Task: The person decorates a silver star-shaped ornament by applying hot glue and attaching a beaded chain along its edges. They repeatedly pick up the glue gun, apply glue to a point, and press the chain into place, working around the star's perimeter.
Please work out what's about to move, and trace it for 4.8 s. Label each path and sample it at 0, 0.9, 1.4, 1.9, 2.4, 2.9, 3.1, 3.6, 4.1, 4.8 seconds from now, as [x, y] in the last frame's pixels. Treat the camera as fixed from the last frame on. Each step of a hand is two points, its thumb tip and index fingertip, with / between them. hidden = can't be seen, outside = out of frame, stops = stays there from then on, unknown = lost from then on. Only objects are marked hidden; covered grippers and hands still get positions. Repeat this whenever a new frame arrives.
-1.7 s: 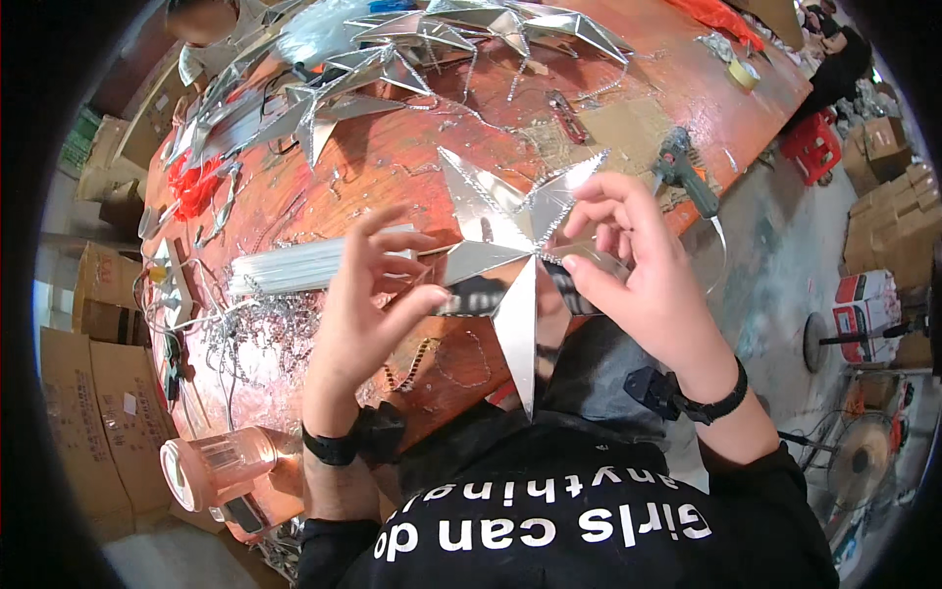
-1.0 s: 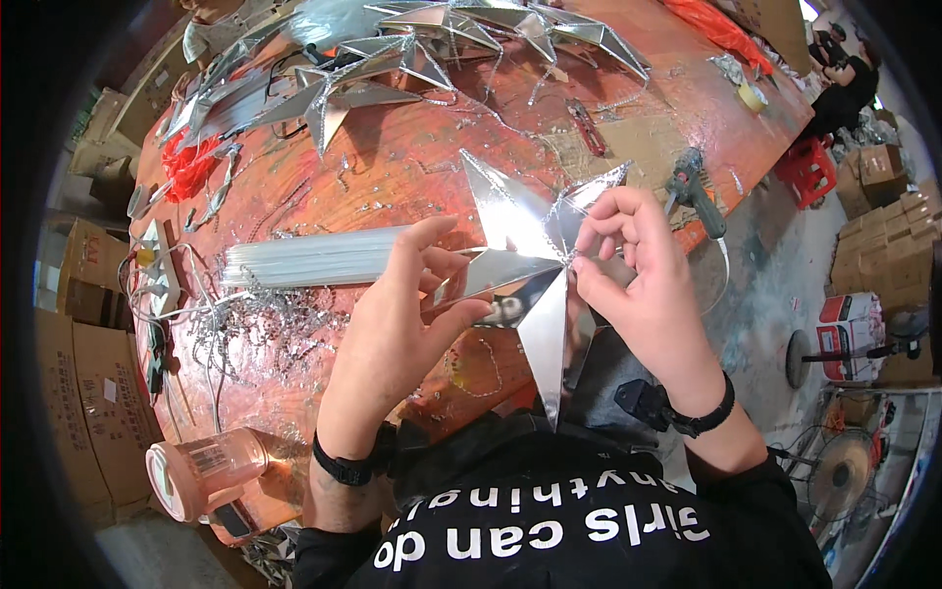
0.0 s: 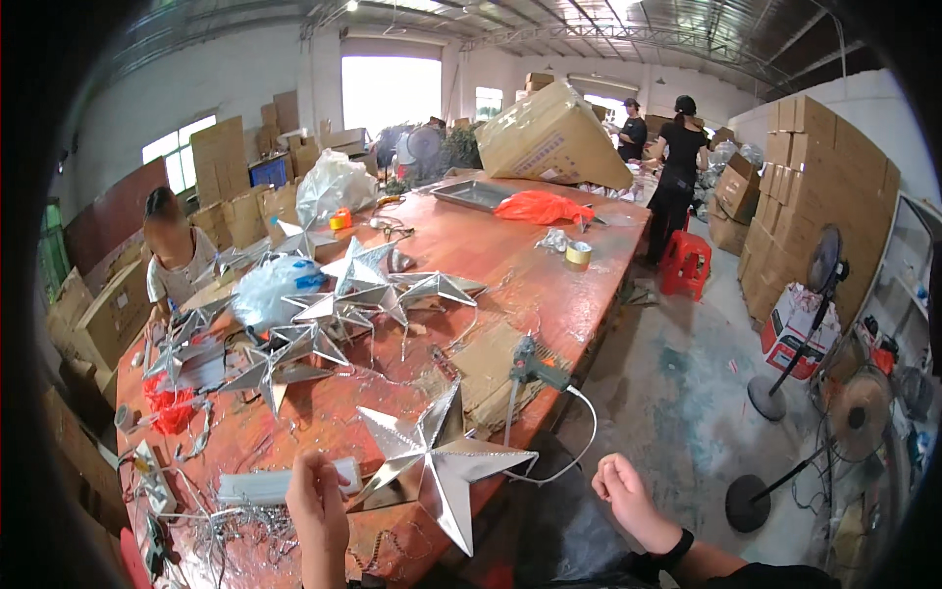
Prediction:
dark green hot glue gun: [536, 367] [536, 367] [536, 367] [536, 367] [536, 367] [536, 367] [536, 367] [536, 367] [533, 361] [511, 422]
left hand: [325, 467]/[329, 469] [351, 482]/[350, 481] [359, 480]/[353, 476] [362, 485]/[356, 485] [364, 481]/[357, 476] [372, 480]/[368, 475] [376, 478]/[378, 474] [365, 485]/[358, 484] [331, 500]/[322, 505] [363, 516]/[349, 513]
right hand: [605, 465]/[598, 477] [552, 500]/[548, 497] [544, 512]/[541, 506] [529, 520]/[530, 512] [531, 520]/[531, 513] [541, 518]/[541, 511] [545, 516]/[544, 512] [600, 402]/[599, 408] [540, 381]/[546, 354] [540, 414]/[532, 408]

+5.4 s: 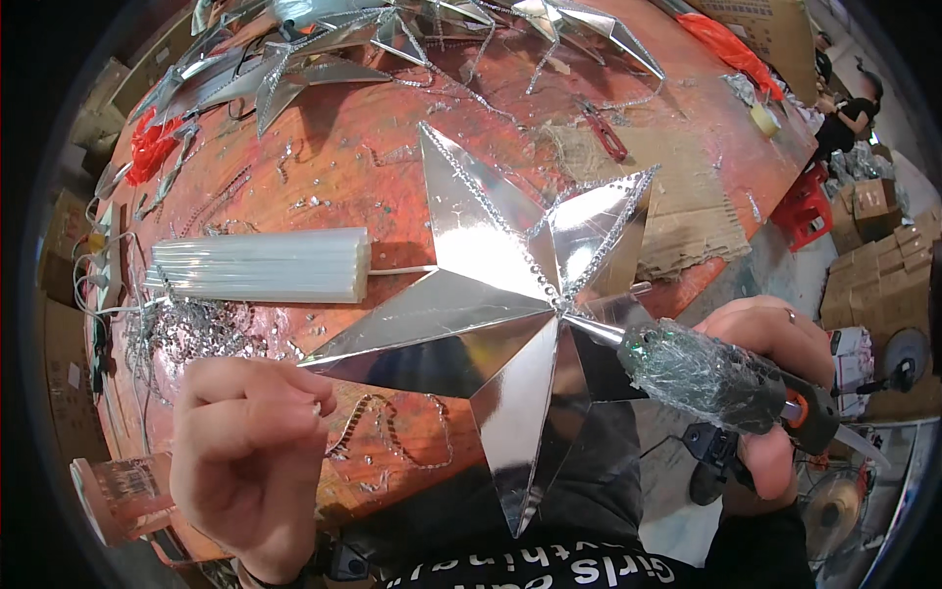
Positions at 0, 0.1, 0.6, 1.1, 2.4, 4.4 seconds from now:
silver star ornament: [556, 309] [556, 309] [556, 309] [556, 309] [560, 302] [570, 291]
dark green hot glue gun: [721, 383] [719, 384] [713, 425] [694, 467] [665, 497] [696, 452]
left hand: [320, 420]/[300, 416] [317, 420]/[298, 414] [266, 442]/[243, 361] [275, 374]/[199, 291] [300, 372]/[275, 310] [358, 380]/[367, 353]
right hand: [756, 466]/[728, 347] [753, 473]/[725, 349] [712, 553]/[723, 379] [683, 575]/[726, 413] outside/[693, 447] [724, 575]/[723, 404]

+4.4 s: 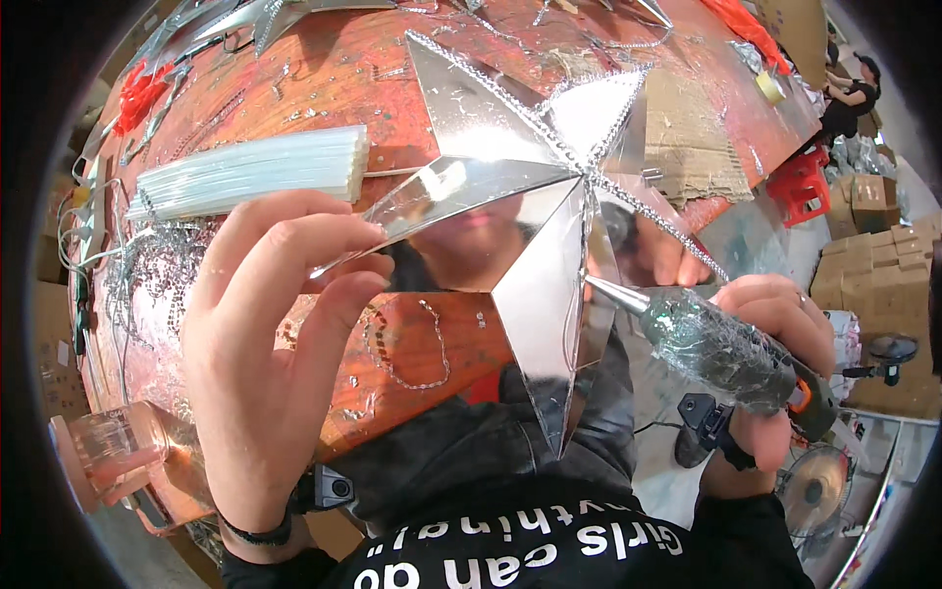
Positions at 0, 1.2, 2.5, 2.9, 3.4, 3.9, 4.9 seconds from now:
silver star ornament: [584, 184] [583, 182] [569, 184] [569, 184] [569, 184] [542, 179] [498, 203]
dark green hot glue gun: [729, 356] [699, 458] [715, 129] stops
silver beaded chain: [389, 350] [389, 350] [474, 486] [615, 492] [693, 465] [730, 441] [673, 512]
left hand: [347, 276]/[359, 237] [349, 272]/[350, 232] [463, 486]/[457, 494] [585, 501]/[614, 497] [485, 489]/[512, 468] [375, 257]/[363, 205] [642, 523]/[644, 496]
right hand: [756, 512]/[739, 327] [706, 547]/[725, 401] [791, 191]/[770, 183] [617, 527]/[589, 491] [842, 364]/[824, 377] [812, 389]/[776, 401] [659, 507]/[671, 492]

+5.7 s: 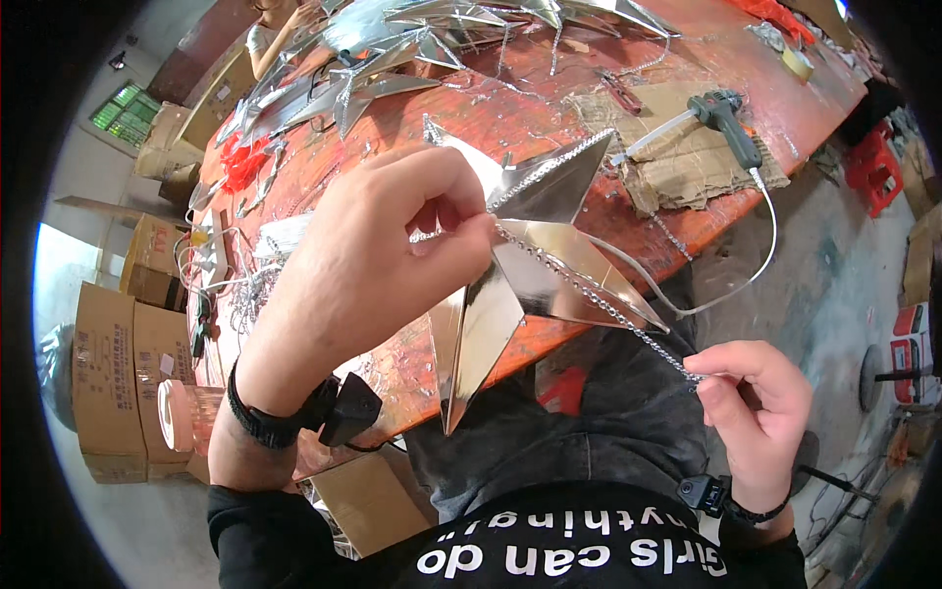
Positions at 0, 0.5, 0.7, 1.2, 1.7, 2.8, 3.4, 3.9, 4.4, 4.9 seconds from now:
dark green hot glue gun: [727, 125] [727, 125] [727, 125] [727, 125] [727, 125] [727, 125] [727, 125] [727, 125] [723, 118] [770, 76]
silver beaded chain: [592, 294] [587, 295] [587, 292] [595, 279] [588, 275] [579, 271] [565, 261] [542, 243] [584, 263] [584, 263]
left hand: [474, 228]/[456, 221] [475, 220]/[448, 212] [474, 221]/[447, 213] [473, 263]/[477, 216] [474, 277]/[466, 221] [481, 273]/[471, 222] [479, 277]/[476, 224] [485, 281]/[483, 225] [452, 287]/[385, 173] [349, 262]/[316, 201]
right hand: [694, 388]/[694, 364] [679, 383]/[675, 360] [684, 369]/[678, 345] [701, 331]/[702, 298] [687, 329]/[691, 314] [675, 314]/[668, 303] [659, 319]/[616, 265] [624, 317]/[590, 247] [733, 143]/[750, 132] [762, 95]/[768, 90]

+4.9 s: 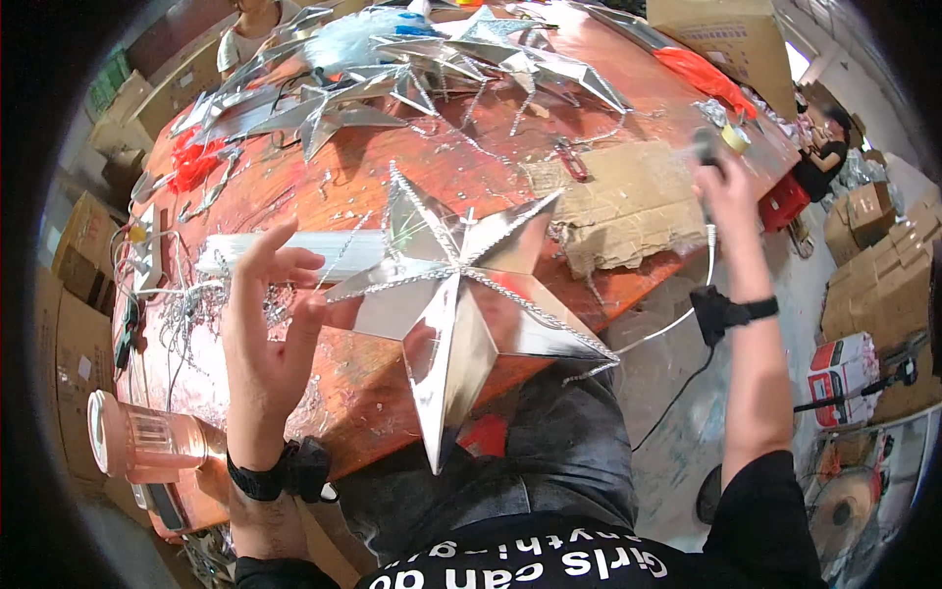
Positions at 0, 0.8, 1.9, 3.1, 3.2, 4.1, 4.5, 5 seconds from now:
dark green hot glue gun: [708, 155] [563, 302] [553, 301] [549, 390] [543, 397] [561, 440] [583, 471] [697, 349]
silver beaded chain: [540, 314] [543, 317] [543, 320] [540, 303] [537, 303] [541, 278] stops
left hand: [322, 295]/[287, 225] [367, 319]/[329, 242] [371, 324]/[340, 241] [364, 325]/[352, 245] [364, 328]/[353, 245] [380, 330]/[356, 239] stops
right hand: [697, 171]/[703, 165] [633, 386]/[626, 290] [641, 383]/[625, 286] [640, 522]/[614, 353] [636, 536]/[612, 355] [613, 483]/[644, 401] [631, 471]/[631, 429] [796, 410]/[719, 312]

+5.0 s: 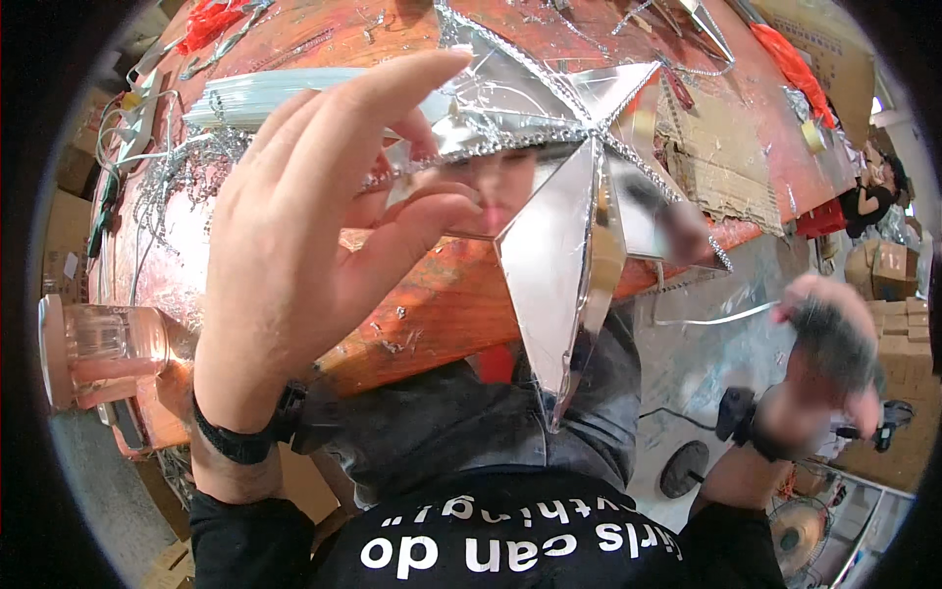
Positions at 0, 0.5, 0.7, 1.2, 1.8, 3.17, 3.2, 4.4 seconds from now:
silver star ornament: [592, 141] [610, 157] [597, 159] stops
dark green hot glue gun: [832, 346] [754, 144] [743, 149] stops
silver beaded chain: [659, 188] [686, 190] [684, 175] stops
silver beaded chain: hidden hidden hidden [238, 145] [776, 553] [695, 526] [722, 529] [736, 484]
left hand: [438, 203]/[450, 55] [527, 291]/[505, 114] [305, 157]/[277, 121] [232, 117]/[220, 122] [789, 573]/[791, 506] [679, 491]/[632, 54] [698, 511]/[715, 118] [597, 554]/[656, 462]
right hand: [852, 435]/[815, 307] [759, 152]/[750, 142] [773, 160]/[766, 150] [877, 335]/[869, 330] [713, 576]/[876, 330] [678, 569]/[709, 523] [695, 581]/[733, 526] [755, 482]/[747, 478]

